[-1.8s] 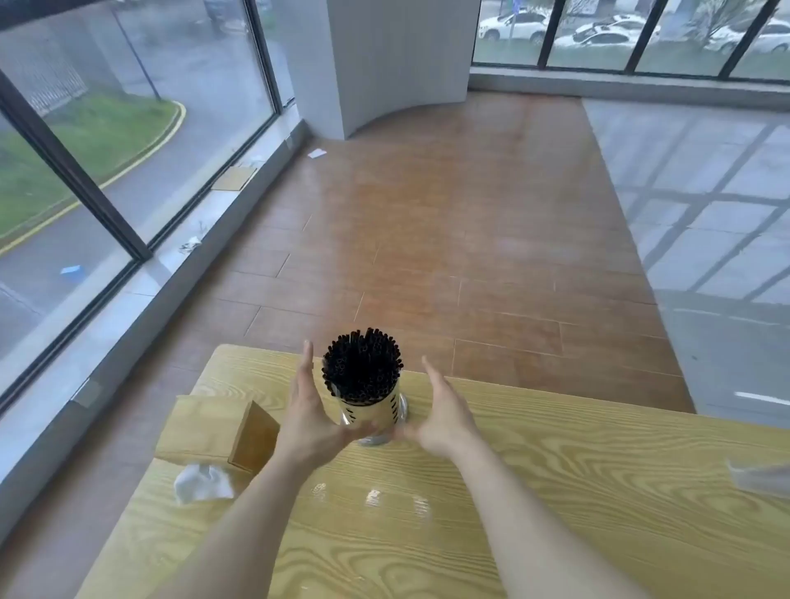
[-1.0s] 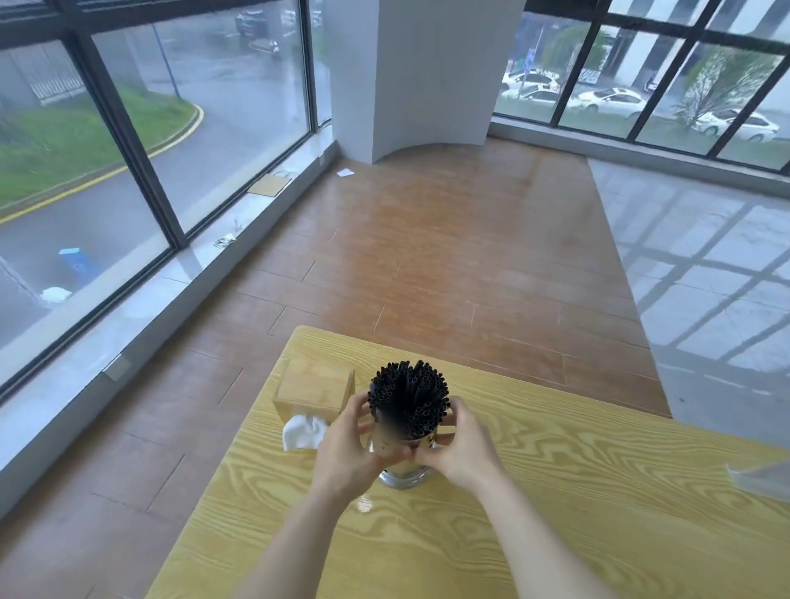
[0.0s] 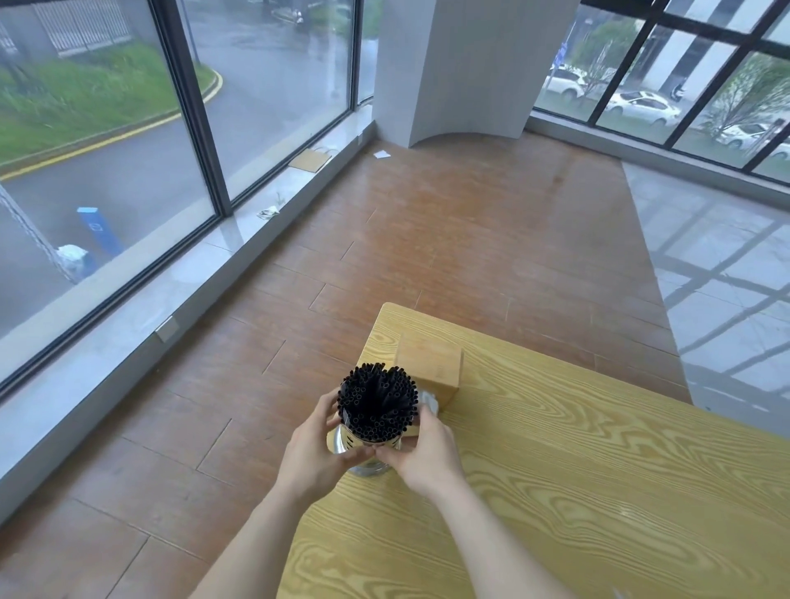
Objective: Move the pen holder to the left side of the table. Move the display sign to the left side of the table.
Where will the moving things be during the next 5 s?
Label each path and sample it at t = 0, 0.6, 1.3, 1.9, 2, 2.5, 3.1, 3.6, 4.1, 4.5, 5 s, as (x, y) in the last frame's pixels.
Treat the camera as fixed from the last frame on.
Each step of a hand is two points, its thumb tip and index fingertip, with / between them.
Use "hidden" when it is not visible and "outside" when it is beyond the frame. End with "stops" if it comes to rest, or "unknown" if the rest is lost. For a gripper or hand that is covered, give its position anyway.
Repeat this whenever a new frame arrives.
metal pen holder with black sticks: (374, 422) (378, 402) stops
white acrylic display sign: outside outside outside outside outside outside (651, 406) (424, 445) (356, 465) (354, 463) (325, 465)
left hand: (375, 455)/(352, 388) (489, 526)/(449, 485) outside outside outside outside (739, 451)/(668, 396) (426, 545)/(384, 490) (305, 596)/(277, 556) (311, 586)/(251, 555) outside/(376, 552)
right hand: (374, 451)/(401, 407) (521, 502)/(542, 451) outside outside outside outside outside (526, 468)/(526, 454) (436, 491)/(442, 485) (427, 523)/(440, 470) (489, 583)/(512, 486)

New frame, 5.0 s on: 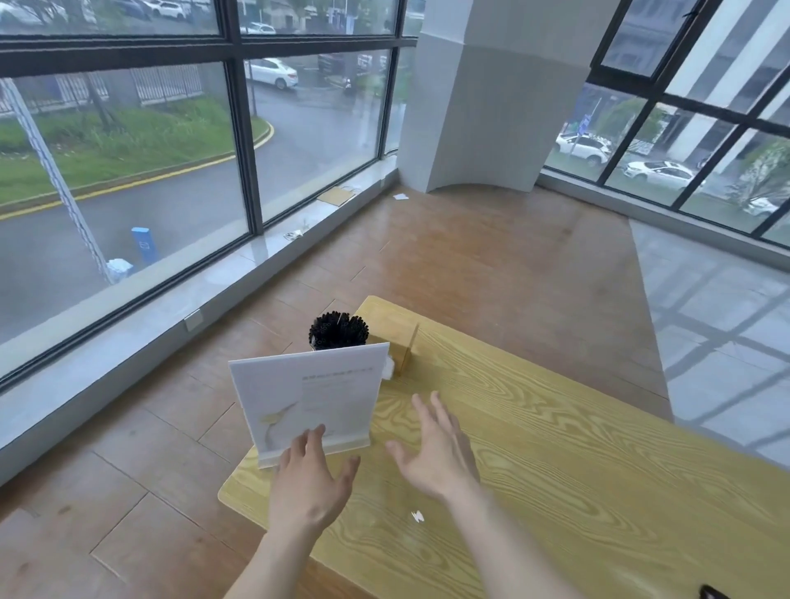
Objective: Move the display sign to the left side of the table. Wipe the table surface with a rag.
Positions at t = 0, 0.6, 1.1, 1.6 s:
dark folded rag: (713, 593) (713, 593) outside outside
left hand: (355, 450)/(320, 420) (581, 532)/(539, 462) outside/(664, 550) outside/(660, 569)
right hand: (389, 436)/(420, 388) (628, 541)/(660, 506) outside outside

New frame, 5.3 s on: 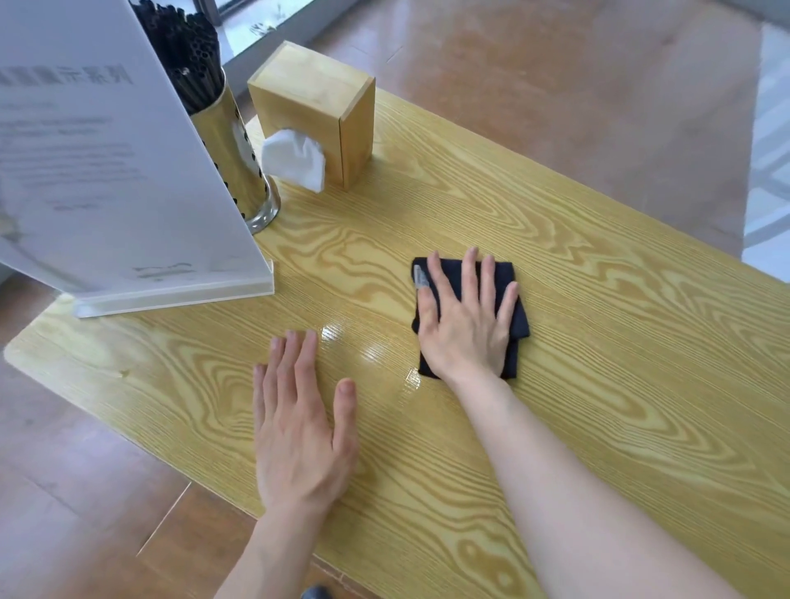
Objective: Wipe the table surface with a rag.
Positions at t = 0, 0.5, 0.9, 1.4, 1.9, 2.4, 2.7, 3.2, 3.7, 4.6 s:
dark folded rag: (469, 316) (410, 471) (560, 496) (381, 486) (392, 486) (447, 367) (371, 345) (368, 457) (593, 591) outside
left hand: (338, 377)/(307, 333) (333, 382)/(316, 334) (322, 409)/(311, 359) (309, 411)/(302, 354) (322, 415)/(313, 357) (331, 409)/(297, 351) (321, 405)/(282, 347) (338, 446)/(318, 379) (474, 512)/(445, 421) outside
right hand: (429, 287)/(438, 251) (334, 475)/(330, 415) (505, 446)/(515, 396) (320, 456)/(341, 392) (308, 490)/(312, 429) (405, 330)/(421, 289) (330, 328)/(334, 283) (308, 454)/(311, 391) (496, 526)/(510, 465) outside

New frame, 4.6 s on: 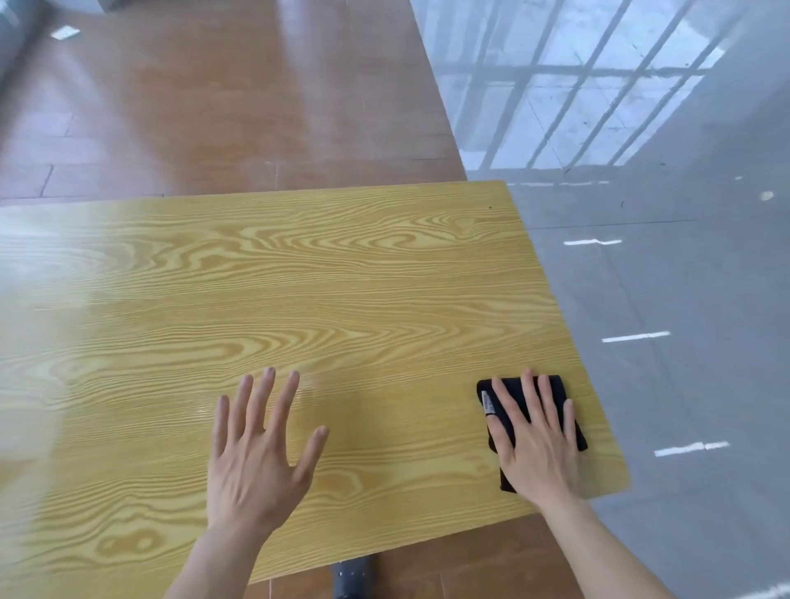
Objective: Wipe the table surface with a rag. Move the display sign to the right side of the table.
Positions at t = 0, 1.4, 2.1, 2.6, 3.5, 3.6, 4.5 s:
white acrylic display sign: outside outside outside outside (275, 231) (328, 216) (453, 174)
dark folded rag: (531, 430) hidden hidden hidden (539, 395) (539, 395) hidden
left hand: (322, 431)/(292, 376) outside outside outside (145, 226)/(108, 187) (232, 204)/(193, 167) (444, 148)/(415, 113)
right hand: (497, 417)/(503, 380) outside outside outside (309, 214)/(316, 191) (379, 193)/(379, 170) (539, 132)/(540, 106)

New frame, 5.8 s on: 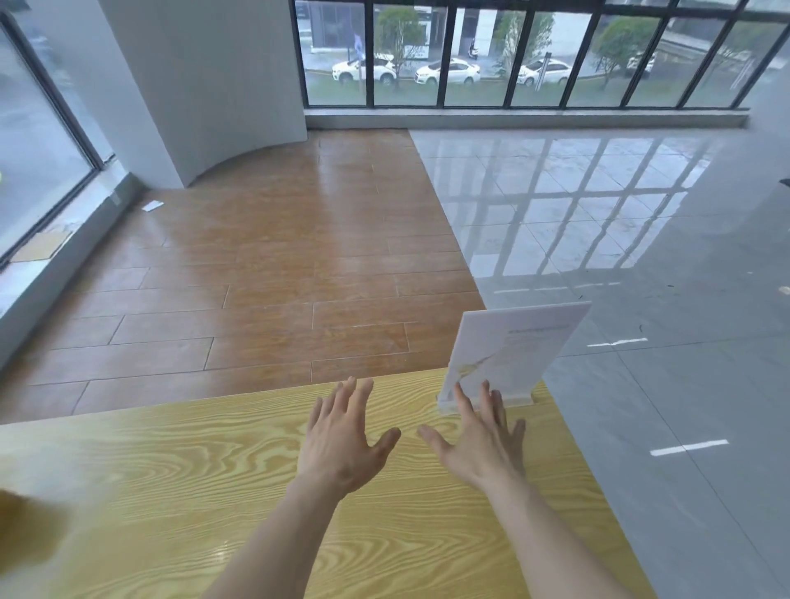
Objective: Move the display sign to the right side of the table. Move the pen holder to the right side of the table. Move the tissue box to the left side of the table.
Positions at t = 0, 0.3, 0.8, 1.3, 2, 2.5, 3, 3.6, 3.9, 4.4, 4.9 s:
metal pen holder with black sticks: outside outside outside outside outside (53, 518) (121, 419) (119, 414) stops
wooden tissue box: (10, 519) (10, 519) (10, 519) (10, 519) (10, 519) (10, 519) (10, 519) (10, 519) (10, 519) (10, 519) outside
left hand: (397, 423)/(368, 371) (232, 481)/(215, 417) outside outside outside outside (81, 440)/(64, 392) (86, 442)/(54, 389) (36, 467)/(6, 418) outside outside
right hand: (421, 423)/(458, 378) (271, 469)/(324, 402) outside outside outside (1, 557)/(58, 485) (103, 434)/(135, 395) (104, 430)/(145, 384) (86, 463)/(128, 423) outside outside

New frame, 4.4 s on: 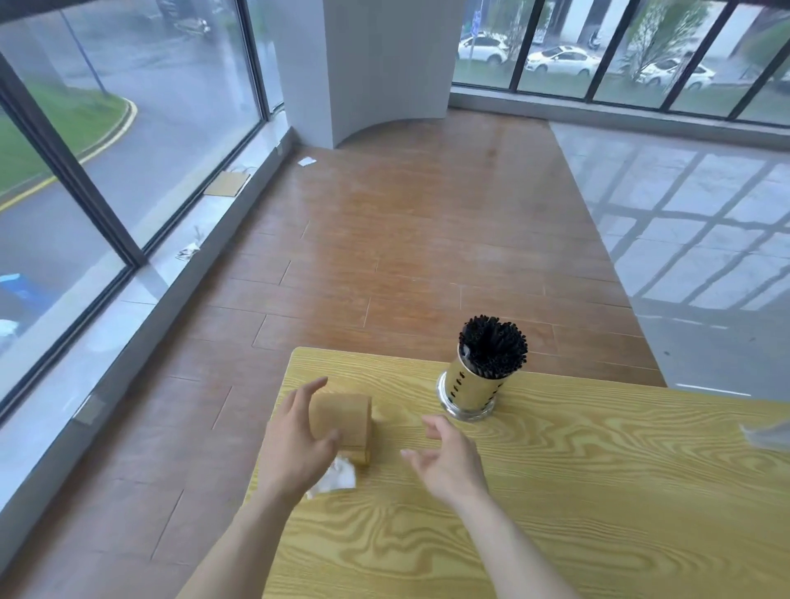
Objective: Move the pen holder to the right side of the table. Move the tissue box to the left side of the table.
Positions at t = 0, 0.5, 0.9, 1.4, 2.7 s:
wooden tissue box: (338, 430) (333, 430) (333, 407) (340, 373) (345, 364)
left hand: (335, 435)/(325, 380) (292, 473)/(288, 403) (302, 432)/(306, 385) (311, 364)/(307, 355) (319, 365)/(316, 348)
right hand: (400, 449)/(418, 414) (345, 459)/(372, 418) (343, 432)/(367, 404) (368, 376)/(377, 366) (363, 377)/(380, 344)

